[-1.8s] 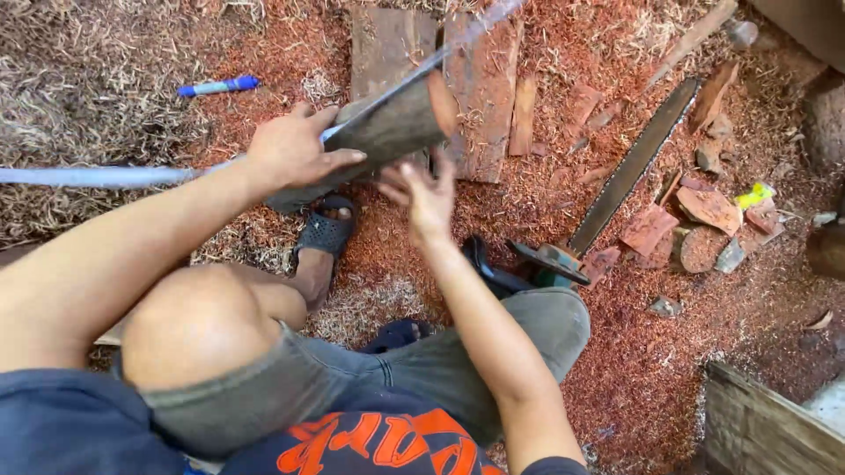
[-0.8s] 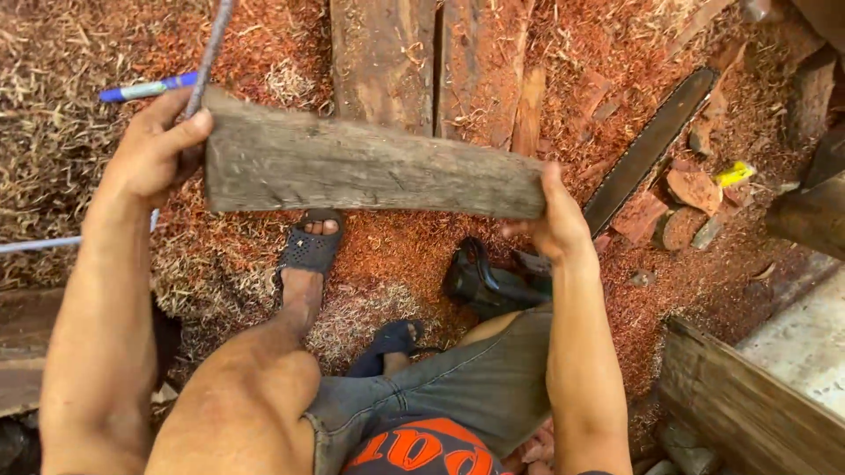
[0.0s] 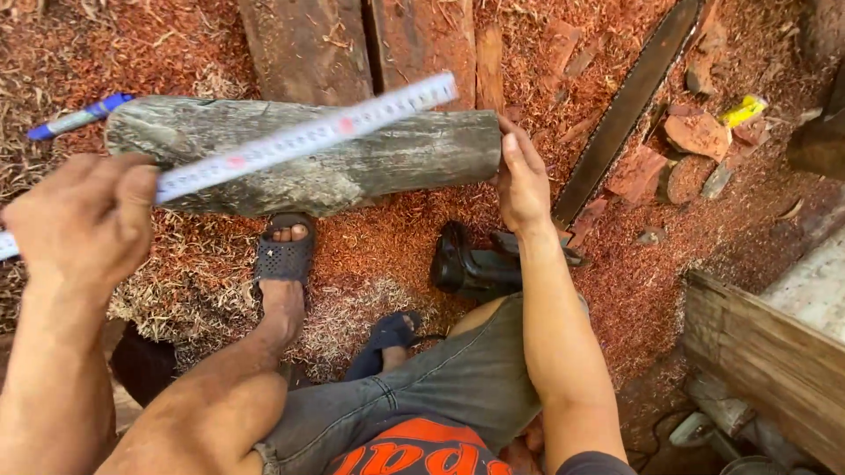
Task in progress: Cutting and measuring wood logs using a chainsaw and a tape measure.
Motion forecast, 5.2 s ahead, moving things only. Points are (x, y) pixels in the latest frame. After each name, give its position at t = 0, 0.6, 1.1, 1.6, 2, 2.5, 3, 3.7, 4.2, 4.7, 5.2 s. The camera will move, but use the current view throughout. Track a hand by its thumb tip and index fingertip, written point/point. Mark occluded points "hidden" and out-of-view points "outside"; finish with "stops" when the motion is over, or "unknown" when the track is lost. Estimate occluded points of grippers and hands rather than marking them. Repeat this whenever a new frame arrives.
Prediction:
white tape measure: (224, 166) (276, 182) (244, 185) (197, 174) (195, 177) (201, 189) (204, 186) (203, 182) (202, 184) (247, 188) (203, 190)
left hand: (144, 173)/(132, 168) (247, 181)/(211, 182) (248, 179)/(206, 180) (303, 218)/(281, 242) (308, 196)/(293, 228) (309, 200)/(295, 232) (308, 206)/(296, 235) (305, 201)/(295, 234) (289, 222)/(273, 239) (262, 181)/(244, 170) (260, 180)/(237, 172)
right hand: (517, 139)/(500, 117) (518, 162)/(505, 150) (499, 158)/(497, 160) (496, 155)/(495, 153) (497, 155)/(496, 161) (498, 163)/(497, 164) stops

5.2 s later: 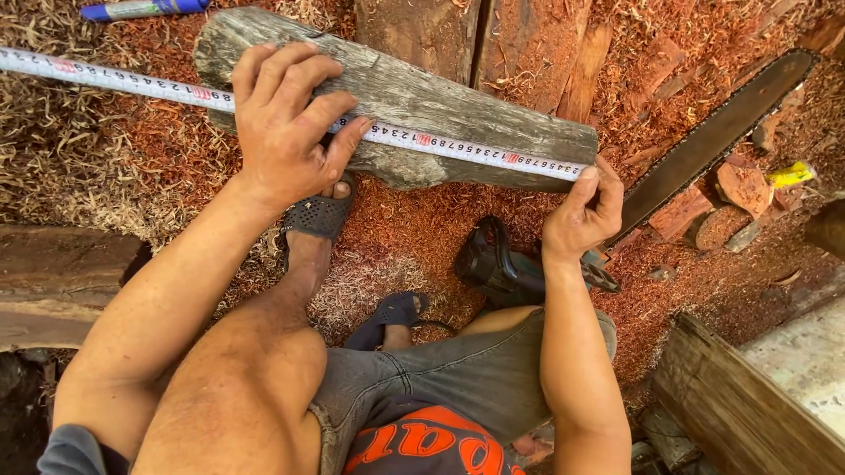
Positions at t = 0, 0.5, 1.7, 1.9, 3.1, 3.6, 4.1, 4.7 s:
weathered grey log: (393, 112) (393, 111) (391, 111) (391, 112) (390, 127) (385, 164) (372, 201) (347, 165)
right hand: (590, 171)/(584, 174) (592, 174)/(584, 172) (590, 174)/(583, 172) (590, 174)/(583, 172) (571, 172)/(601, 149) (543, 219)/(562, 158) (514, 250)/(539, 180) (457, 292)/(466, 223)

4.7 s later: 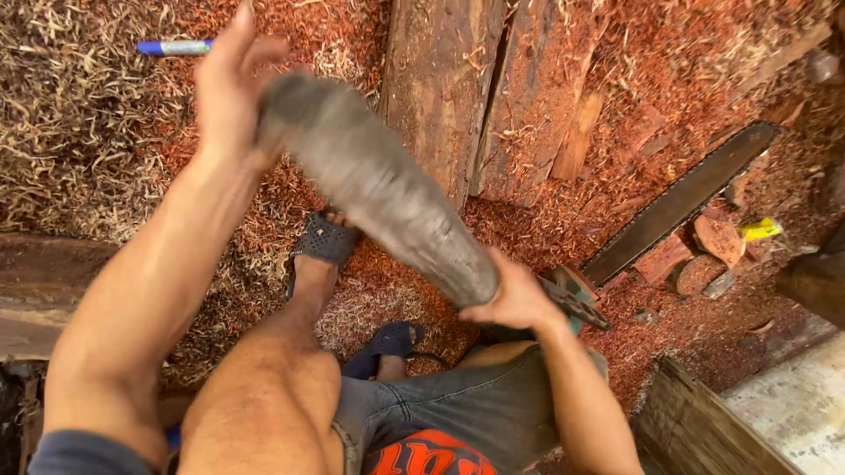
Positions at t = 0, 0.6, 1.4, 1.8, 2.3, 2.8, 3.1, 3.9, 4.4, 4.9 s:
weathered grey log: (376, 185) (455, 167) (442, 113) (446, 139) (496, 167) (482, 196) (478, 205) (481, 195) (489, 201) (508, 203)
white tape measure: hidden outside outside outside hidden hidden hidden hidden (304, 201) (241, 196)
left hand: (251, 27)/(291, 49) (392, 249)/(379, 154) (298, 69)/(269, 12) (314, 133)/(304, 76) (359, 163)/(357, 110) (347, 199)/(346, 142) (339, 212)/(339, 153) unknown
right hand: (465, 310)/(475, 246) (346, 261)/(344, 240) (562, 205)/(578, 171) (597, 197)/(573, 168) (641, 215)/(617, 180) (623, 243)/(611, 214) (615, 257)/(609, 212) (625, 240)/(621, 202) (624, 242)/(636, 190) (632, 246)/(641, 192)

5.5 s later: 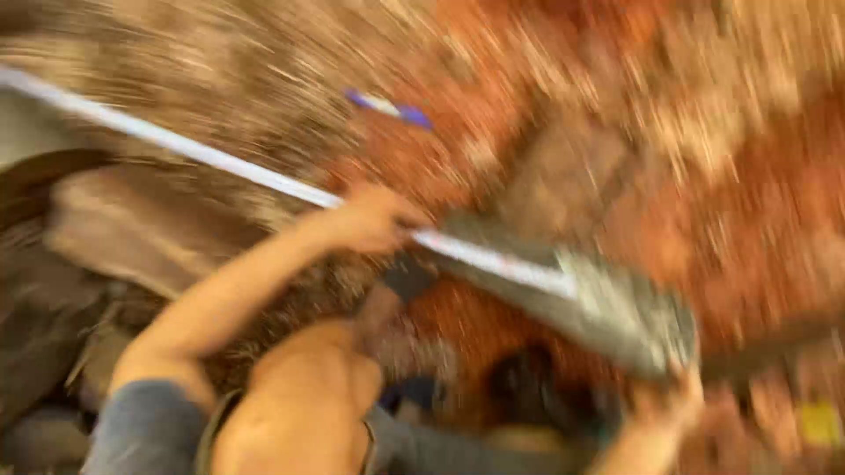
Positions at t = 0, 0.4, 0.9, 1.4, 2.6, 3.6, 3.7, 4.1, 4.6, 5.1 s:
weathered grey log: (568, 290) (544, 279) (541, 275) (541, 273) (553, 288) (551, 288) (553, 285) (570, 286) (578, 281) (620, 295)
white tape measure: (297, 189) (416, 242) (419, 257) (417, 251) (370, 223) (400, 104) (396, 100) (377, 84) (340, 51) (340, 51)
left hand: (409, 241)/(429, 230) (399, 242)/(412, 233) (404, 252)/(410, 243) (397, 244)/(400, 239) (404, 245)/(409, 241) (337, 160)/(326, 167) (436, 201)/(441, 175) (572, 309)/(591, 264) (546, 328)/(596, 240) (550, 306)/(593, 224)
right hand: (665, 325)/(660, 289) (665, 350)/(674, 306) (670, 347)/(675, 308) (670, 347)/(676, 309) (664, 348)/(673, 315) (678, 363)/(694, 319) (677, 362)/(692, 319) (680, 362)/(701, 319) (673, 360)/(707, 323) (690, 381)/(718, 340)

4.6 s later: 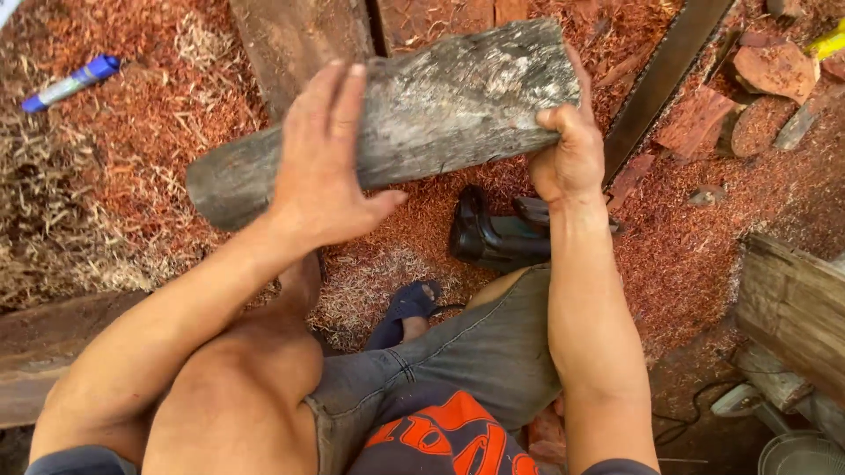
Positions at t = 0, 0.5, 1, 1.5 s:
weathered grey log: (389, 121) (438, 101) (451, 116) (449, 125)
left hand: (393, 194)/(347, 70) (367, 177)/(345, 46) (384, 193)/(328, 113) (354, 175)/(346, 143)
right hand: (544, 121)/(570, 44) (573, 130)/(592, 54) (565, 103)/(579, 77) (552, 106)/(572, 88)

